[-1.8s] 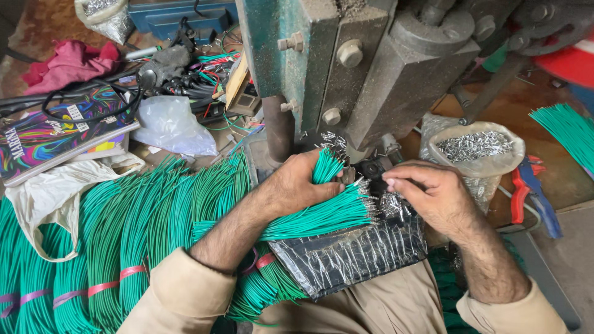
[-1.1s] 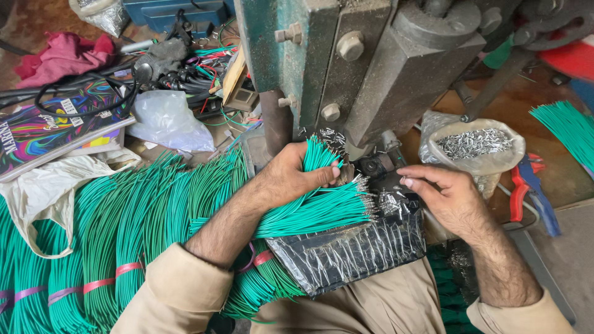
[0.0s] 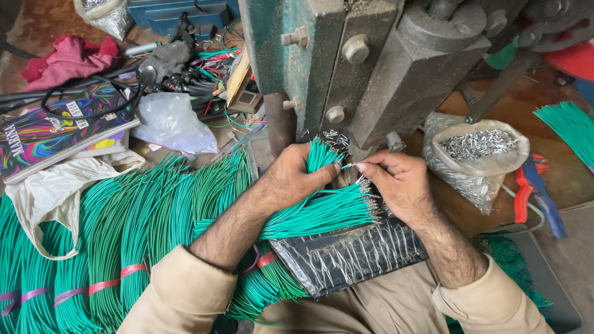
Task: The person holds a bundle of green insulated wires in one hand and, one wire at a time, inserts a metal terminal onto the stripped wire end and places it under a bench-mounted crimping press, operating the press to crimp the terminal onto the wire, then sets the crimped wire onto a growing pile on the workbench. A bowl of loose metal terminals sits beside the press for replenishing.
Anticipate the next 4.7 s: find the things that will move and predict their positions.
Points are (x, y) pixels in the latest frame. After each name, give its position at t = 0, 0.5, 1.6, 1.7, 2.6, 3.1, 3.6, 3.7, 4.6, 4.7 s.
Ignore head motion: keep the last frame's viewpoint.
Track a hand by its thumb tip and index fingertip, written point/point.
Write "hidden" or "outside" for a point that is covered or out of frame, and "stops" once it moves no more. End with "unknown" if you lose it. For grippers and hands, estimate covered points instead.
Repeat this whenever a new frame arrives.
left hand: (336, 171)/(334, 169) (335, 171)/(333, 167) (330, 171)/(328, 155) (333, 168)/(328, 154) (340, 172)/(340, 169) stops
right hand: (362, 169)/(360, 166) (361, 167)/(358, 164) (399, 195)/(397, 187) (402, 195)/(401, 188) (394, 179)/(392, 169) (391, 179)/(389, 170) (391, 178)/(386, 170) (389, 179)/(384, 170) (380, 167)/(375, 161) (379, 163)/(375, 157)

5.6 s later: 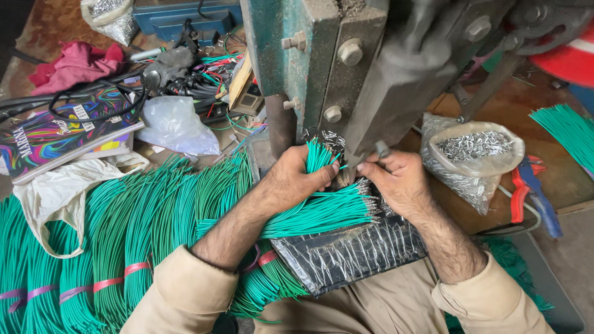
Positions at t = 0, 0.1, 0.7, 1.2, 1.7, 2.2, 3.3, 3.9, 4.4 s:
left hand: (337, 170)/(333, 172) (336, 170)/(333, 171) (341, 175)/(335, 175) (346, 178)/(342, 171) (341, 174)/(338, 174) (339, 171)/(337, 174) (338, 170)/(336, 172) (341, 175)/(340, 174) (342, 174)/(341, 172)
right hand: (361, 167)/(358, 164) (364, 172)/(359, 167) (389, 187)/(388, 181) (395, 190)/(395, 183) (369, 169)/(367, 165) (366, 167)/(362, 164) (360, 166)/(358, 166) (405, 190)/(399, 180) (404, 180)/(399, 167)

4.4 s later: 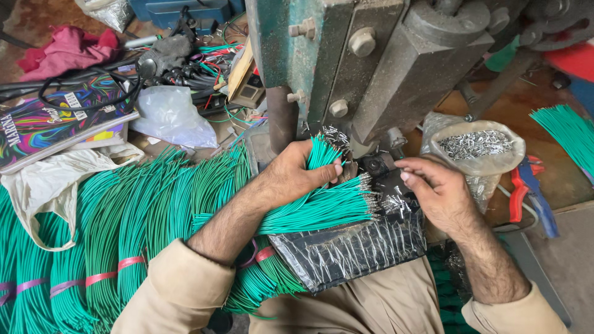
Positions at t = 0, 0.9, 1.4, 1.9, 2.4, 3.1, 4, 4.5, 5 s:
small metal terminal: hidden hidden hidden hidden hidden (378, 160) (353, 162) stops
left hand: (342, 170)/(340, 168) (339, 169)/(339, 167) (338, 167)/(331, 163) (337, 169)/(332, 139) (340, 175)/(339, 174) (339, 173)/(338, 174) (339, 170)/(337, 170) stops
right hand: (404, 177)/(398, 165) (361, 164)/(359, 164) (361, 167)/(357, 161) (392, 183)/(391, 175) (388, 186)/(386, 180) (388, 166)/(384, 159) (363, 166)/(361, 163) stops

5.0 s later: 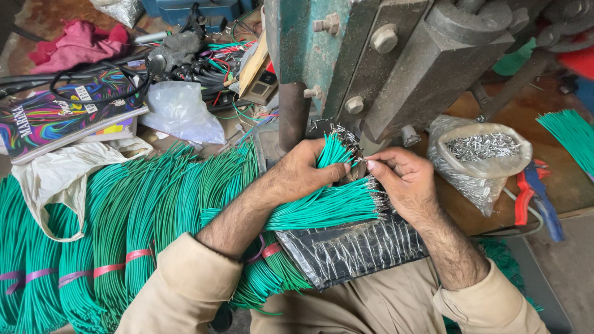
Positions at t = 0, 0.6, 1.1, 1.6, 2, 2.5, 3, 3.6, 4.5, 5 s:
right hand: (372, 165)/(368, 159) (373, 165)/(369, 159) (373, 164)/(372, 159) (368, 163)/(367, 162) (367, 164)/(365, 163) (367, 164)/(364, 161) (391, 198)/(392, 185) (407, 173)/(406, 167) (369, 163)/(367, 161) (368, 163)/(367, 162)

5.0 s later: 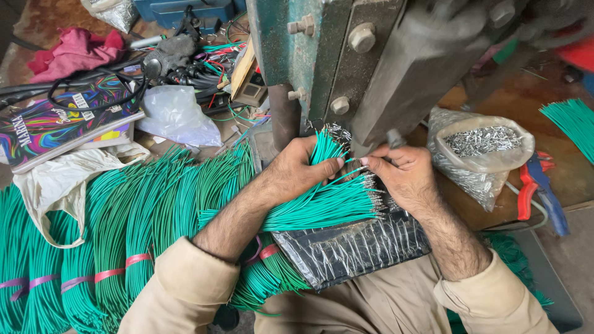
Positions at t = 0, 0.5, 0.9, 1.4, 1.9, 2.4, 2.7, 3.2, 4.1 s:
left hand: (341, 165)/(336, 168) (347, 181)/(342, 167) (344, 172)/(343, 169) (347, 170)/(346, 170) stops
right hand: (367, 161)/(366, 159) (399, 178)/(391, 168) (414, 187)/(409, 179) (412, 177)/(409, 172) (376, 161)/(373, 156) (367, 162)/(365, 160) (366, 162)/(363, 160) (366, 161)/(365, 159) (392, 167)/(389, 159)

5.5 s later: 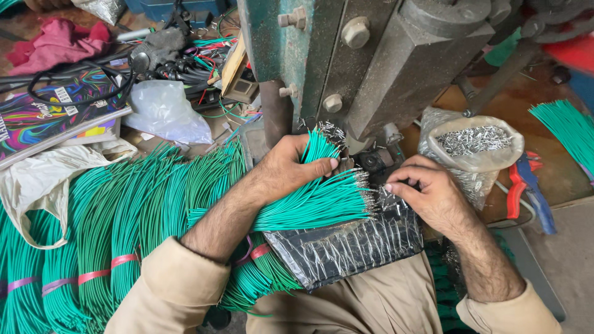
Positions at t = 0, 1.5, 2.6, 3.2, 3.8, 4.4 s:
small metal terminal: hidden (398, 192) (350, 159) (346, 160) hidden hidden
right hand: (390, 189)/(390, 183) (403, 195)/(397, 185) (358, 162)/(357, 159) (356, 164)/(353, 159) (396, 182)/(393, 175) (362, 161)/(359, 155)

